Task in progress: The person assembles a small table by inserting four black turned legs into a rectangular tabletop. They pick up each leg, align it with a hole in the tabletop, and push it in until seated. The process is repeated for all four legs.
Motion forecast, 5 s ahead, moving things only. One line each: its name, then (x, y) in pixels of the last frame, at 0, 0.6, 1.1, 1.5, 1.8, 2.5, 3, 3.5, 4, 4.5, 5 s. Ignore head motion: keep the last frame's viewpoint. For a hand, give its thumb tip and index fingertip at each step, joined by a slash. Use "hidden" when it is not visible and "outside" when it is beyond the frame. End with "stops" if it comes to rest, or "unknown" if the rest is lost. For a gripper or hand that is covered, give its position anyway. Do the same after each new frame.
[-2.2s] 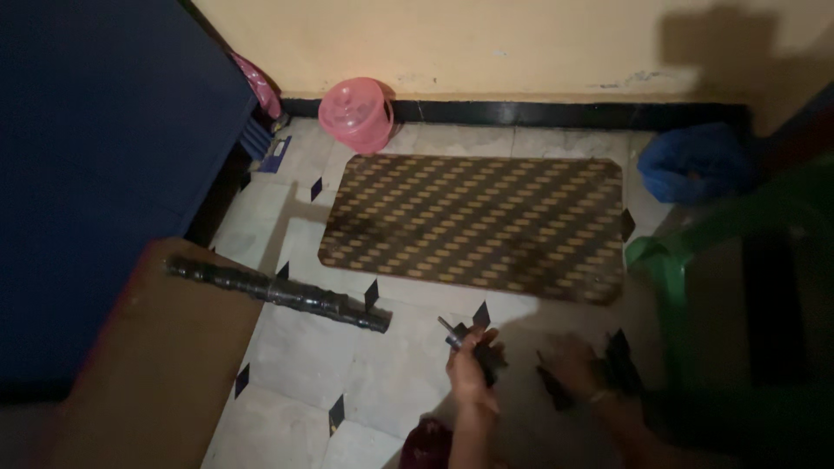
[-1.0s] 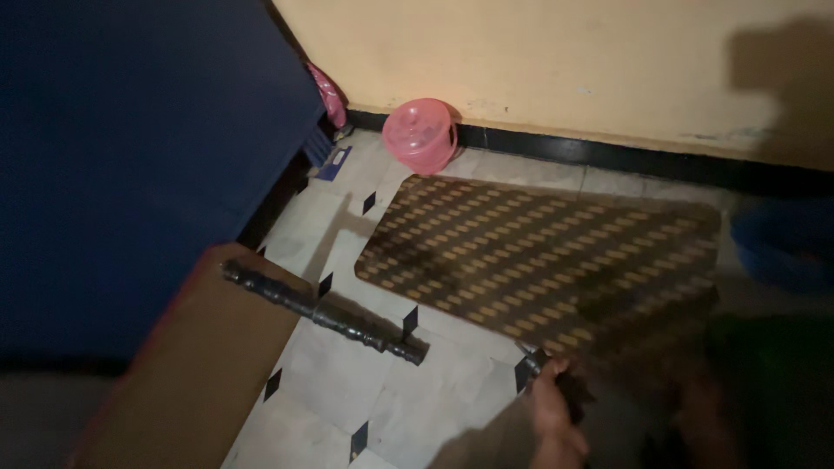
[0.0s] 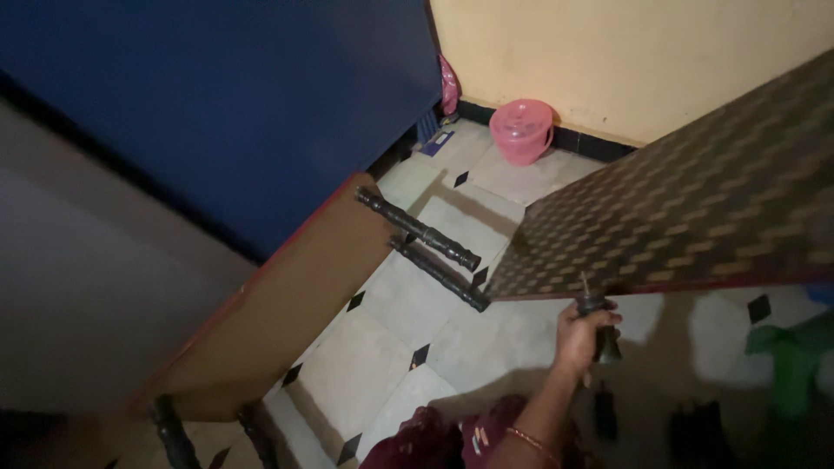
patterned board with red edge: (658, 219) (644, 229) (595, 193) (559, 276) (567, 278) (421, 354) (351, 431) outside outside outside outside
short black turned leg with screw: (599, 327) (570, 311) (528, 275) (434, 309) (441, 347) outside outside outside outside outside outside
left hand: (615, 316)/(617, 306) (607, 328)/(594, 308) (562, 292)/(534, 253) (479, 312)/(453, 290) (498, 347)/(454, 331) outside outside outside outside outside outside
right hand: (571, 309)/(586, 281) (704, 202)/(773, 118) (558, 213)/(582, 181) (600, 176)/(628, 166) (589, 195)/(644, 198) outside (417, 372)/(413, 323) (348, 465)/(350, 427) outside outside outside/(338, 452)

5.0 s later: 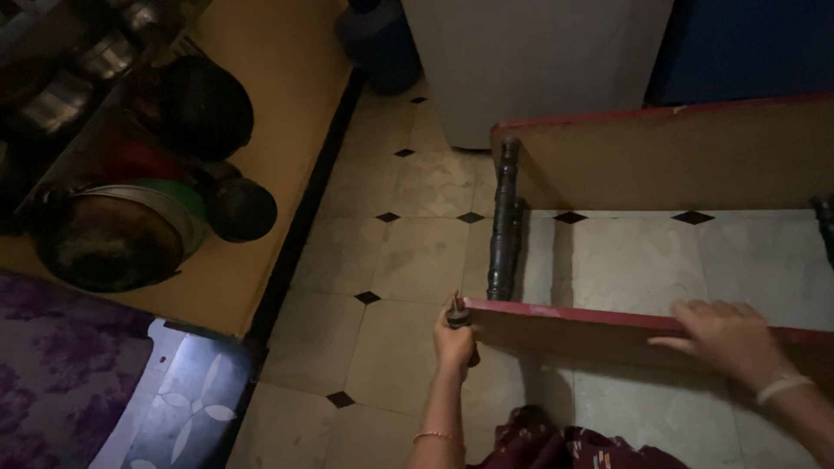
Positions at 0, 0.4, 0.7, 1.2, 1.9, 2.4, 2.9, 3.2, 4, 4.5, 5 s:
patterned board with red edge: (671, 343) (678, 341) (676, 340) (670, 340) (649, 336) (640, 330) (634, 333) (640, 338) (656, 347) stops
short black turned leg with screw: (463, 335) (471, 335) (477, 333) (474, 316) (467, 309) (465, 304) (464, 310) (466, 301) (517, 385) (513, 370) (505, 355)
left hand: (479, 332)/(456, 295) (485, 335)/(466, 290) (490, 332)/(469, 286) (496, 314)/(472, 298) (482, 306)/(473, 292) (482, 308)/(466, 291) (478, 313)/(449, 281) (474, 316)/(455, 283) (494, 314)/(486, 294) stops
right hand: (658, 344)/(687, 321) (688, 343)/(721, 322) (681, 338)/(697, 304) (504, 266)/(507, 268) (491, 293)/(504, 281) (491, 285)/(523, 253) (456, 306)/(458, 296) (477, 269)/(476, 275) (505, 358)/(503, 354) (502, 348)/(503, 344) (498, 334)/(501, 335)

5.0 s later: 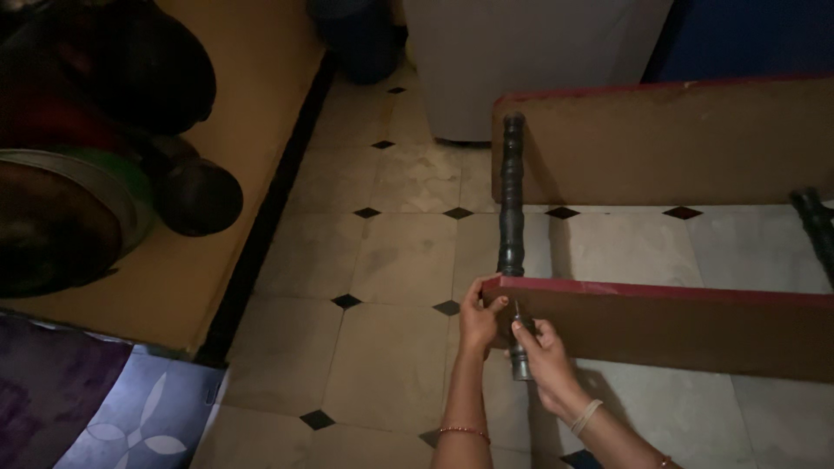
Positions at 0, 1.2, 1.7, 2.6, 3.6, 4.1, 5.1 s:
left hand: (508, 299)/(501, 277) (509, 299)/(500, 289) (507, 298)/(496, 283) (513, 296)/(511, 277) (510, 279)/(505, 283) (506, 262)/(506, 280) (512, 287)/(517, 293)
right hand: (516, 325)/(516, 326) (517, 328)/(514, 334) (536, 325)/(507, 333) (518, 321)/(504, 338) (518, 337)/(508, 339) (516, 331)/(525, 329) (504, 351)/(515, 338)

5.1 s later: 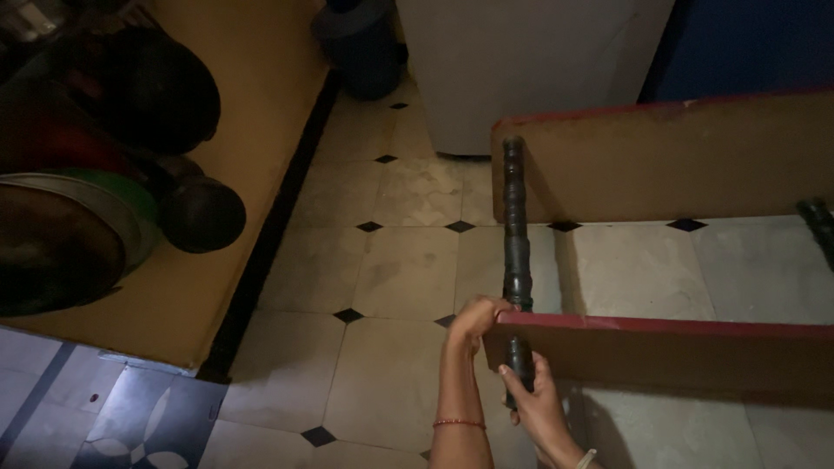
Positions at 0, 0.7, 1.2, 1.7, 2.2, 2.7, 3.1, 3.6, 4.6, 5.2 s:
patterned board with red edge: (691, 357) (686, 353) (680, 354) (673, 358) stops
short black turned leg with screw: (519, 371) (517, 372) (513, 376) (512, 384) (515, 390) stops
left hand: (510, 303)/(515, 310) (511, 302)/(516, 309) (507, 302)/(509, 310) (509, 316)/(510, 323) (529, 310)/(522, 319) (524, 318)/(517, 330) (517, 312)/(514, 323) stops
right hand: (501, 370)/(514, 356) (501, 365)/(512, 351) (498, 383)/(503, 363) (493, 390)/(502, 368) (495, 392)/(507, 372) (494, 393)/(504, 372) (506, 381)/(503, 371) (508, 388)/(516, 369) (534, 366)/(509, 372) (506, 384)/(508, 389)

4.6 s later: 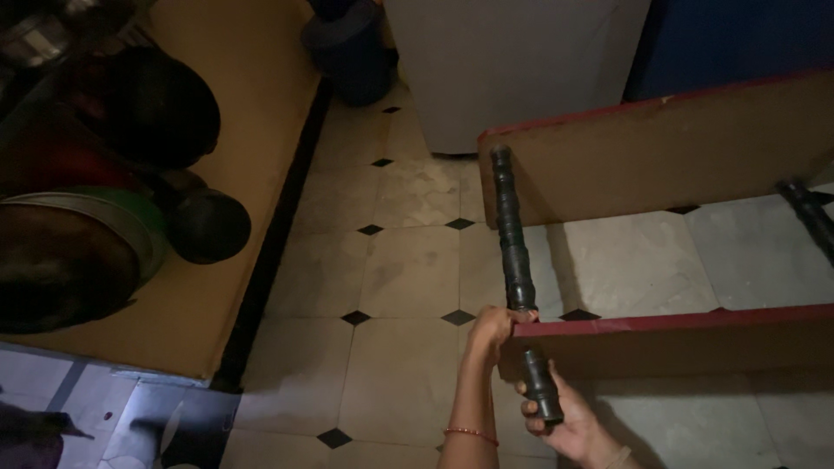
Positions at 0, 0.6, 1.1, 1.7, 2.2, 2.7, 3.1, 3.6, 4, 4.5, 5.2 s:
right hand: (550, 361)/(527, 368) (525, 381)/(526, 385) (536, 373)/(519, 384) (534, 375)/(522, 387) (524, 379)/(526, 386) (533, 378)/(530, 380) (525, 382)/(530, 378) (531, 373)/(516, 380) (535, 375)/(522, 381) stops

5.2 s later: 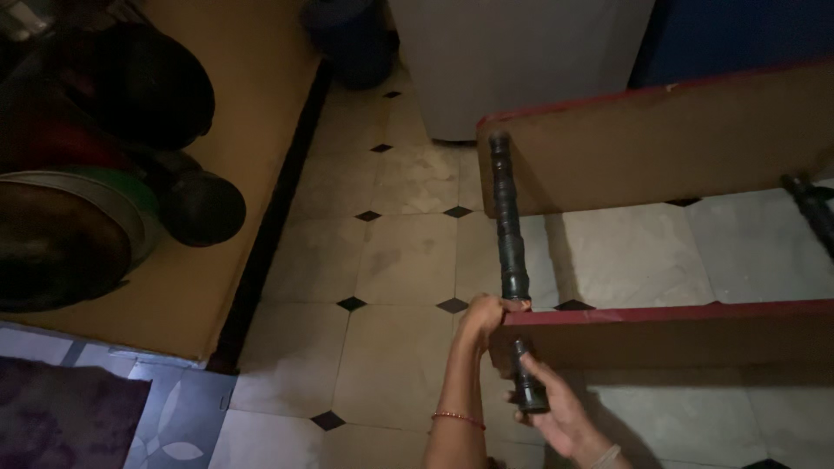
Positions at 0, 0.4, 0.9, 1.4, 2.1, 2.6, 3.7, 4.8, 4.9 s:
right hand: (523, 365)/(516, 371) (525, 363)/(515, 365) (535, 353)/(510, 364) (539, 353)/(507, 364) (530, 362)/(523, 373) (515, 365)/(523, 370) (526, 356)/(503, 365) (531, 358)/(512, 366) (514, 369)/(520, 368)

